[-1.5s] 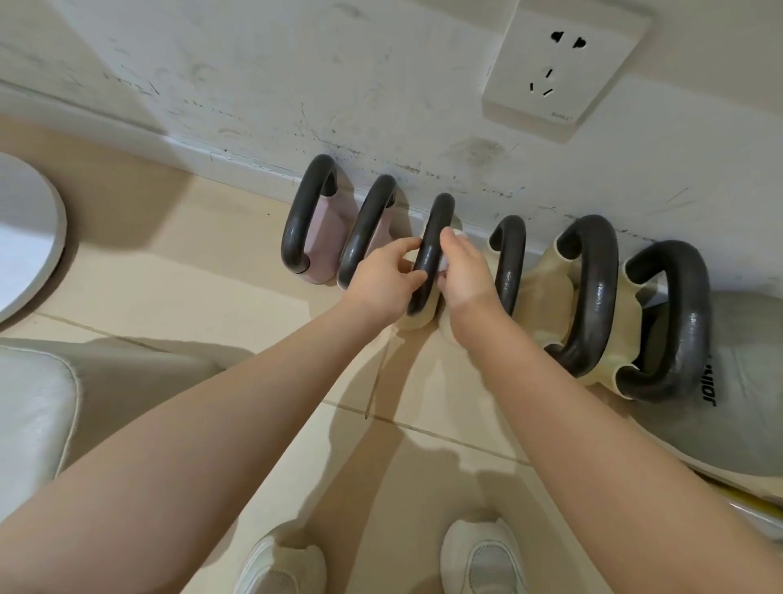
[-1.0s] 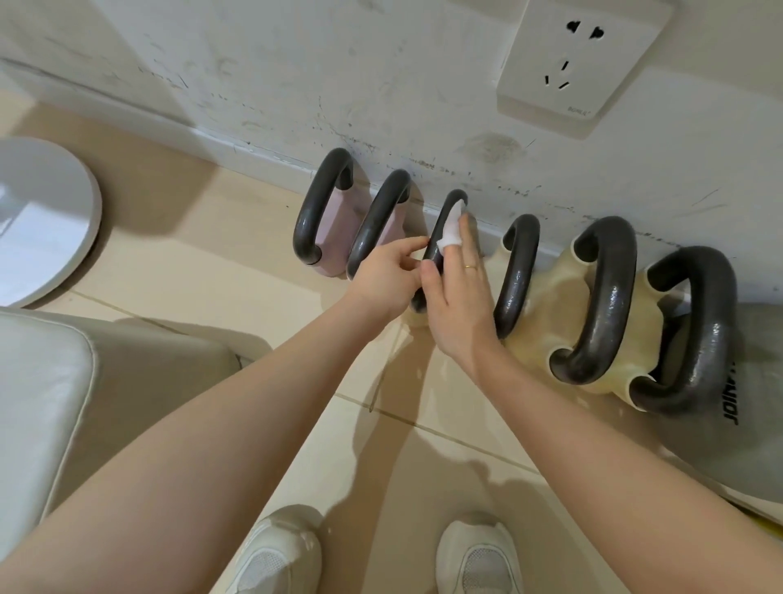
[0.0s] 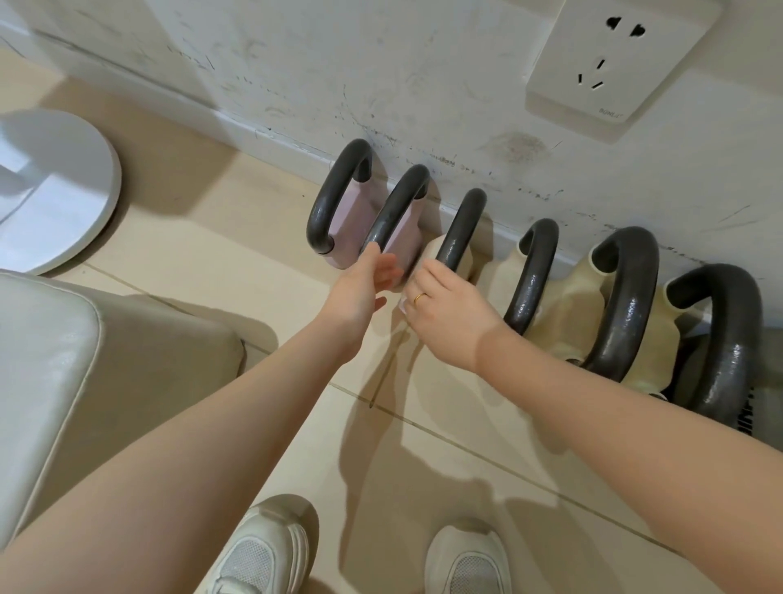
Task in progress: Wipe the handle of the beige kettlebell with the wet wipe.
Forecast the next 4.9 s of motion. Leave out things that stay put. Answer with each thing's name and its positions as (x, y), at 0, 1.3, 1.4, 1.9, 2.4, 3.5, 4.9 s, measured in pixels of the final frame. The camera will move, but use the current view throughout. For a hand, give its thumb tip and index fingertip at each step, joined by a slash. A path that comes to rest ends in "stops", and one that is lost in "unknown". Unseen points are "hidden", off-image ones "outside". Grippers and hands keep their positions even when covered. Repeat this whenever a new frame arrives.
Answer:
white wet wipe: (405, 305) (451, 295) (448, 303) (467, 247) (422, 248) (449, 215) (468, 187)
small beige kettlebell with black handle: (451, 249) (451, 249) (451, 249) (452, 253) (446, 257) (431, 283) (432, 283)
left hand: (371, 246)/(399, 260) (433, 260)/(443, 276) (432, 261)/(445, 276) (460, 259)/(449, 265) (447, 277)/(438, 286) (413, 324)/(429, 316) (420, 325)/(420, 323)
right hand: (424, 314)/(418, 292) (413, 335)/(443, 274) (410, 335)/(433, 278) (445, 268)/(451, 242) (417, 274)/(423, 248) (463, 213)/(449, 245) (465, 195)/(448, 204)

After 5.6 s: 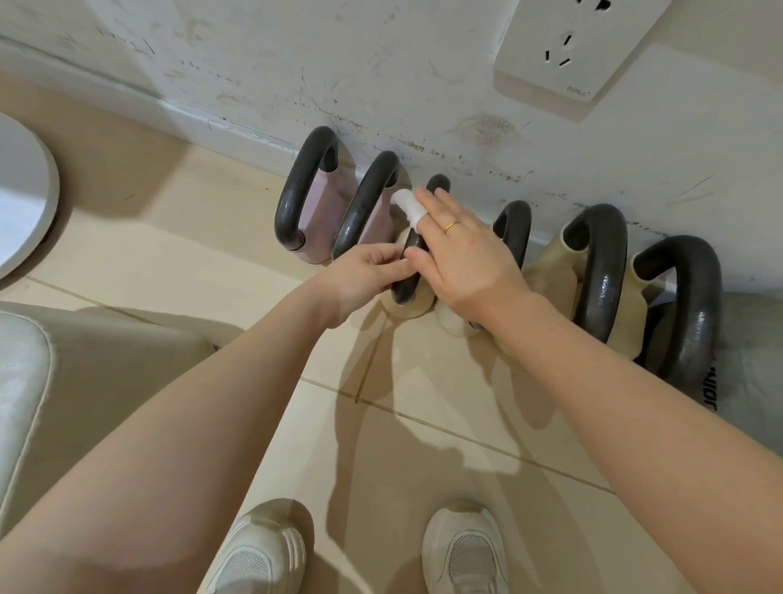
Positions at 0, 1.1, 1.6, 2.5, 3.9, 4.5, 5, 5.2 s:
white wet wipe: (409, 207) hidden (416, 315) (513, 309) (481, 260) (497, 233) (490, 244) (487, 249)
small cream kettlebell with black handle: (509, 245) (509, 245) (509, 245) (509, 245) (509, 245) (502, 285) (496, 282) (492, 283)
left hand: (420, 266)/(421, 274) (338, 238)/(362, 240) (399, 257)/(418, 278) (525, 268)/(527, 274) (481, 227)/(480, 247) (479, 280)/(497, 286) (513, 291)/(506, 290) (499, 306)/(486, 304)
right hand: (407, 242)/(411, 199) (413, 306)/(389, 284) (429, 297)/(413, 305) (502, 307)/(493, 300) (470, 311)/(473, 291) (498, 250)/(484, 225) (487, 239)/(476, 243) (498, 216)/(491, 236)

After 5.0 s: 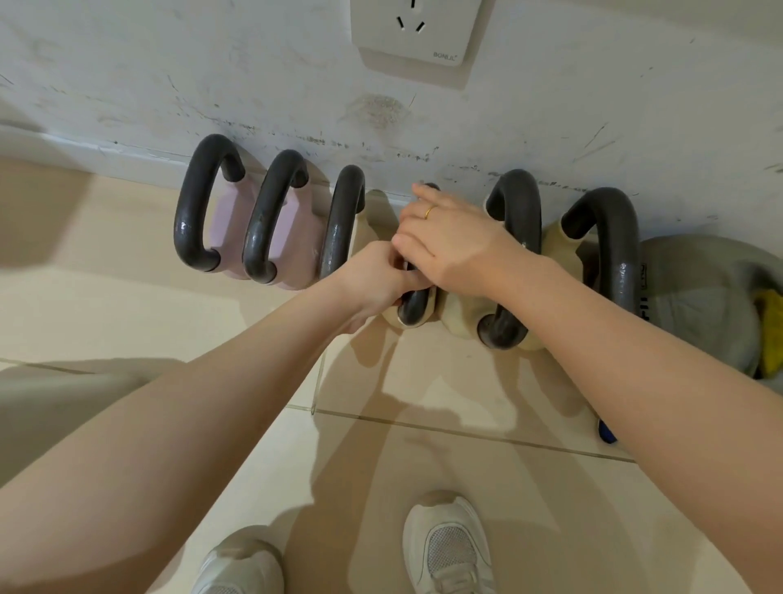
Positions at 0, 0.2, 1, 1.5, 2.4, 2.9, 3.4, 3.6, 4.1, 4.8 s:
white wet wipe: (406, 231) (404, 237) (400, 248) (408, 210) (432, 248) (422, 202) (428, 213) (431, 215) (423, 257) (421, 302)
small cream kettlebell with black handle: (417, 269) (413, 271) (403, 291) (394, 286) (409, 267) (413, 257) stops
left hand: (435, 276)/(431, 276) (424, 294)/(414, 294) (405, 337)/(406, 327) (402, 328)/(405, 319) (418, 298)/(419, 290) (433, 276)/(438, 271) (398, 279)/(399, 264) (376, 246)/(403, 259) (364, 264)/(395, 271) (411, 252)/(435, 255)
right hand: (397, 227)/(396, 232) (405, 201)/(408, 222) (402, 206)/(398, 231) (406, 224)/(404, 214) (425, 223)/(413, 229) (416, 205)/(441, 185) (410, 215)/(409, 236) (411, 218)/(408, 241) (410, 217)/(427, 230) (402, 319)/(399, 295)

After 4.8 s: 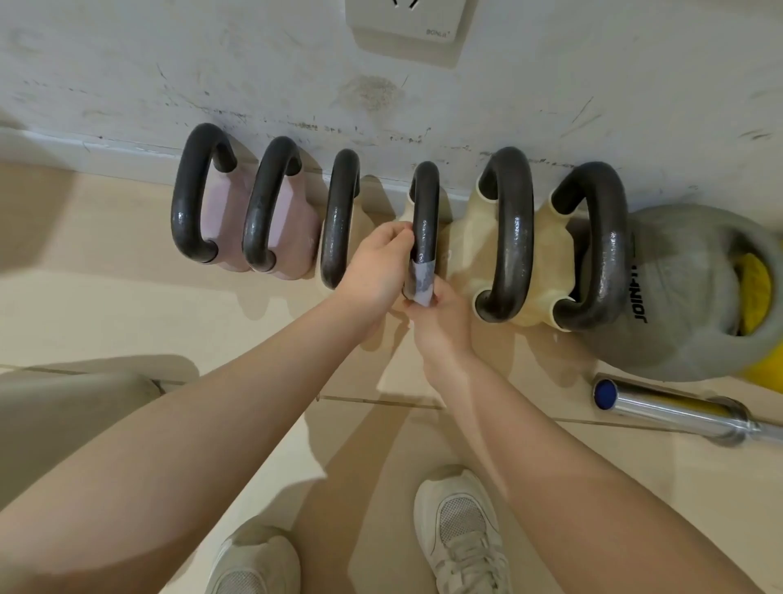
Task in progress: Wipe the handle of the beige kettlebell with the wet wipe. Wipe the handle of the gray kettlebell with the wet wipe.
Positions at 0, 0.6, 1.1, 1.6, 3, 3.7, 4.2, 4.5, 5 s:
white wet wipe: (421, 282) (420, 286) (401, 265) hidden (425, 246) (474, 303) (450, 231) (474, 273) (605, 252)
left hand: (411, 231)/(434, 233) (408, 239)/(436, 232) (373, 222)/(406, 233) (358, 218)/(384, 232) (374, 222)/(402, 246) (497, 260)/(487, 273) (482, 231)/(475, 233) (497, 274)/(486, 274) (493, 227)/(496, 231)
right hand: (403, 299)/(398, 276) (405, 298)/(400, 272) (421, 286)/(407, 230) (411, 279)/(423, 265) (435, 217)/(404, 224) (502, 243)/(439, 244) (463, 206)/(437, 211) (488, 261)/(469, 261) (672, 219)/(665, 222)

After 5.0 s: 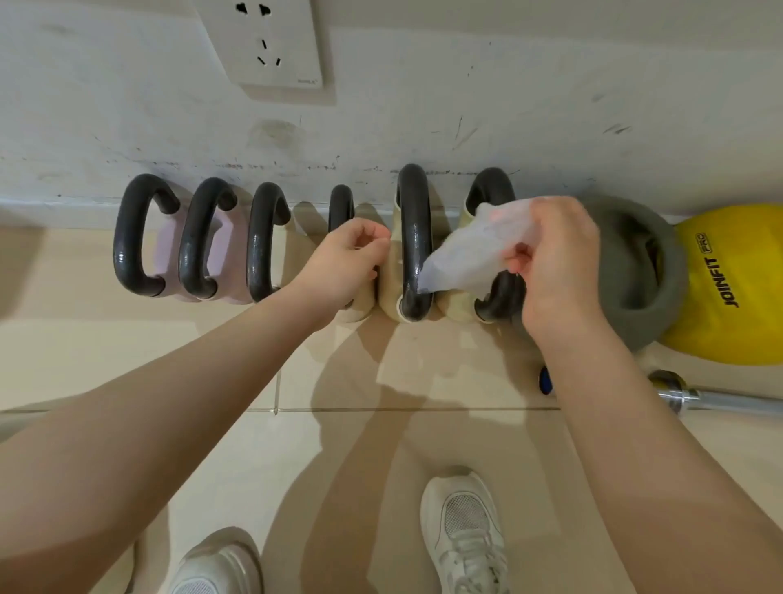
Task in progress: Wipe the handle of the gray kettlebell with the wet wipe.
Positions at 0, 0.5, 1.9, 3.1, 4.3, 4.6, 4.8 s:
white wet wipe: (477, 247) (509, 204) (413, 265) (432, 232) (402, 239) (394, 241) (388, 242)
left hand: (388, 236)/(393, 240) (389, 225)/(408, 234) (374, 202)/(397, 221) (427, 226)/(428, 238) (425, 251)/(428, 247) (412, 282)/(414, 266) (383, 270)/(380, 259)
right hand: (525, 212)/(517, 216) (524, 172)/(530, 186) (391, 267)/(409, 263) (412, 229)/(425, 204) (387, 213)/(402, 230) (393, 237)/(415, 249) (399, 241)/(420, 247)

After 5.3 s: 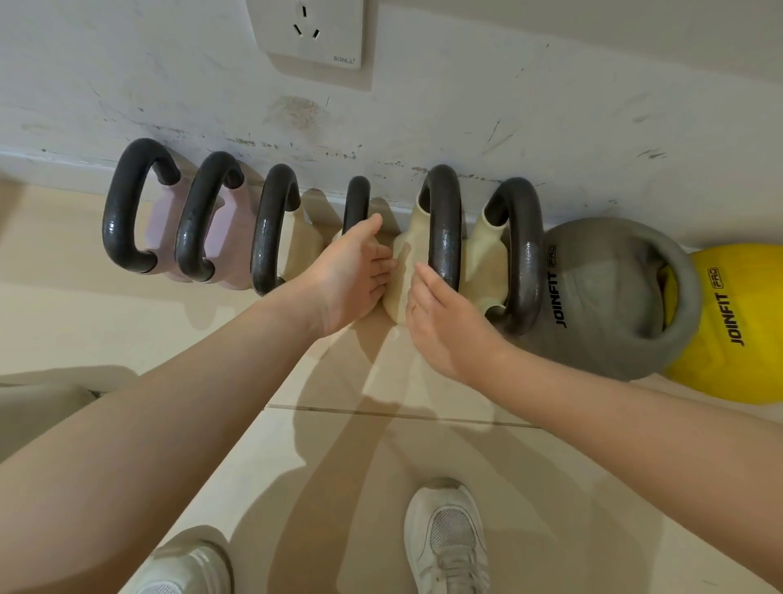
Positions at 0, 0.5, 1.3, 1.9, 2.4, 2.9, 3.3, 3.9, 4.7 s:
white wet wipe: hidden hidden (446, 276) (439, 313) (457, 265) (448, 250) (453, 200) hidden hidden
large tan kettlebell with black handle: (434, 246) (434, 246) (434, 246) (434, 246) (434, 246) (434, 246) (432, 250) (428, 276) (435, 249)
left hand: (387, 220)/(393, 254) (382, 216)/(390, 255) (406, 224)/(436, 249) (406, 228)/(436, 248) (406, 221)/(432, 239) (430, 220)/(454, 219) (454, 227)/(450, 221) (442, 275)/(451, 246) (431, 290)/(429, 278)
right hand: (419, 330)/(418, 295) (415, 312)/(411, 273) (454, 246)/(417, 256) (447, 288)/(426, 291) (465, 264)/(448, 264) (445, 250)/(452, 213) (448, 227)/(431, 206) (417, 167)/(402, 200) (388, 239)/(415, 256)

